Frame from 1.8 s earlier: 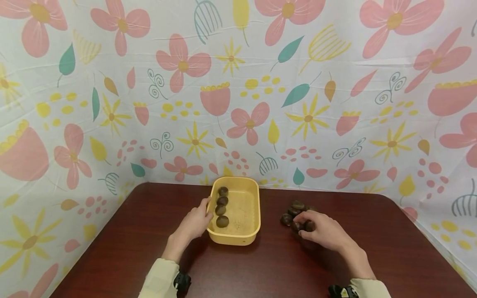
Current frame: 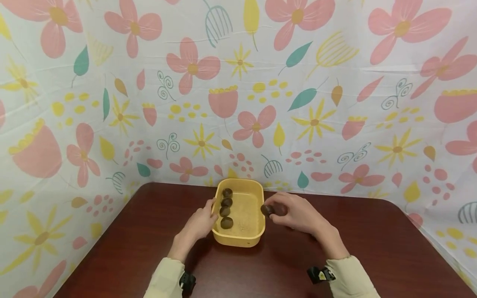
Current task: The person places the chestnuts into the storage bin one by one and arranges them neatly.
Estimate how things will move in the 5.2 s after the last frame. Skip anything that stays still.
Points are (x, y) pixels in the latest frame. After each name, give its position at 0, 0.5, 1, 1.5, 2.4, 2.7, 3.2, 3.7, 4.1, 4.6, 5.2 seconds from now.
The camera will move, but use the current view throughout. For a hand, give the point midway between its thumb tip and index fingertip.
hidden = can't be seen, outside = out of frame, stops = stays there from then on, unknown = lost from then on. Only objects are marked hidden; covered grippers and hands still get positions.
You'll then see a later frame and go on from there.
brown chestnut: (266, 210) (238, 209) (230, 217) (226, 226) (227, 233) (227, 233) (227, 233) (227, 233) (227, 233) (228, 230) (224, 228)
right hand: (275, 212) (248, 209) (239, 217) (236, 225) (243, 216) (255, 207) (278, 204) (292, 210) (299, 216) (298, 222) (298, 225)

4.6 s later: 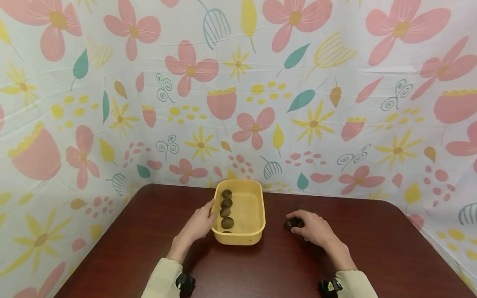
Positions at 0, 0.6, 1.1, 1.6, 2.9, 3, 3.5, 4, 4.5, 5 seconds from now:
brown chestnut: (289, 224) (289, 226) (289, 223) (284, 211) (234, 184) (235, 186) (238, 192) (240, 196) stops
right hand: (297, 224) (297, 226) (297, 224) (291, 211) (242, 187) (242, 187) (247, 193) (249, 196) (249, 189) (265, 191)

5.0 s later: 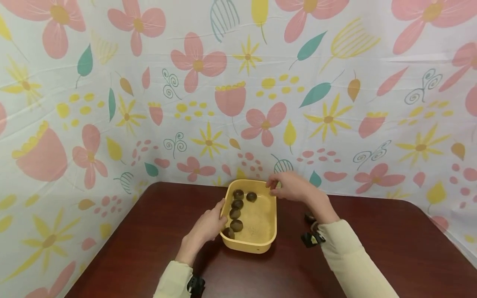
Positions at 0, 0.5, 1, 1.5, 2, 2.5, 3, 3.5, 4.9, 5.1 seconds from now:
brown chestnut: (344, 242) (344, 242) (344, 242) (344, 243) (343, 244) (341, 241) (337, 231) (334, 224) (302, 213) (296, 208)
right hand: (276, 191) (312, 211) (335, 224) (349, 235) (348, 243) (346, 240) (342, 232) (339, 225) (309, 214) (302, 210)

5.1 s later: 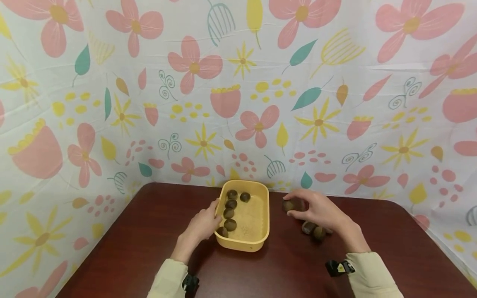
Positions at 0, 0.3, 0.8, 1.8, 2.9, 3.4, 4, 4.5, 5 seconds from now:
brown chestnut: (288, 206) (278, 200) (263, 190) (241, 190) (245, 205) stops
right hand: (294, 208) (284, 201) (268, 192) (247, 191) (253, 205) (254, 197) (270, 201) (294, 213) (308, 215)

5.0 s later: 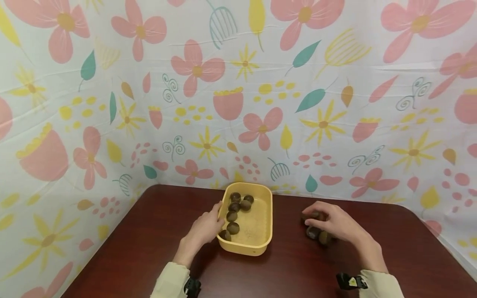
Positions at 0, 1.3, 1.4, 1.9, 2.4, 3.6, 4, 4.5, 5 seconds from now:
brown chestnut: (325, 238) (326, 239) (326, 239) (326, 239) (324, 232) (299, 213) (272, 203) (249, 198) (243, 196)
right hand: (312, 219) (324, 230) (326, 232) (330, 240) (329, 232) (303, 214) (276, 205) (256, 200) (249, 198)

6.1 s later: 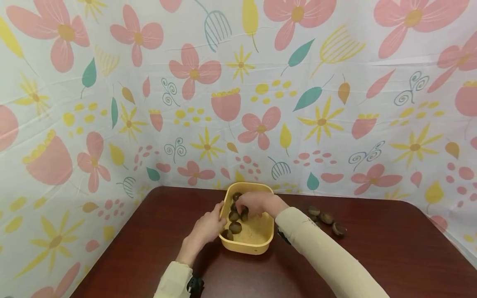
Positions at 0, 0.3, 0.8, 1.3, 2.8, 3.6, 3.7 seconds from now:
brown chestnut: (315, 230) (315, 230) (315, 230) (315, 230) (313, 228) (308, 220) (306, 218)
right hand: (253, 216) (254, 214) (273, 203) (305, 211) (321, 231) (317, 219) (316, 218)

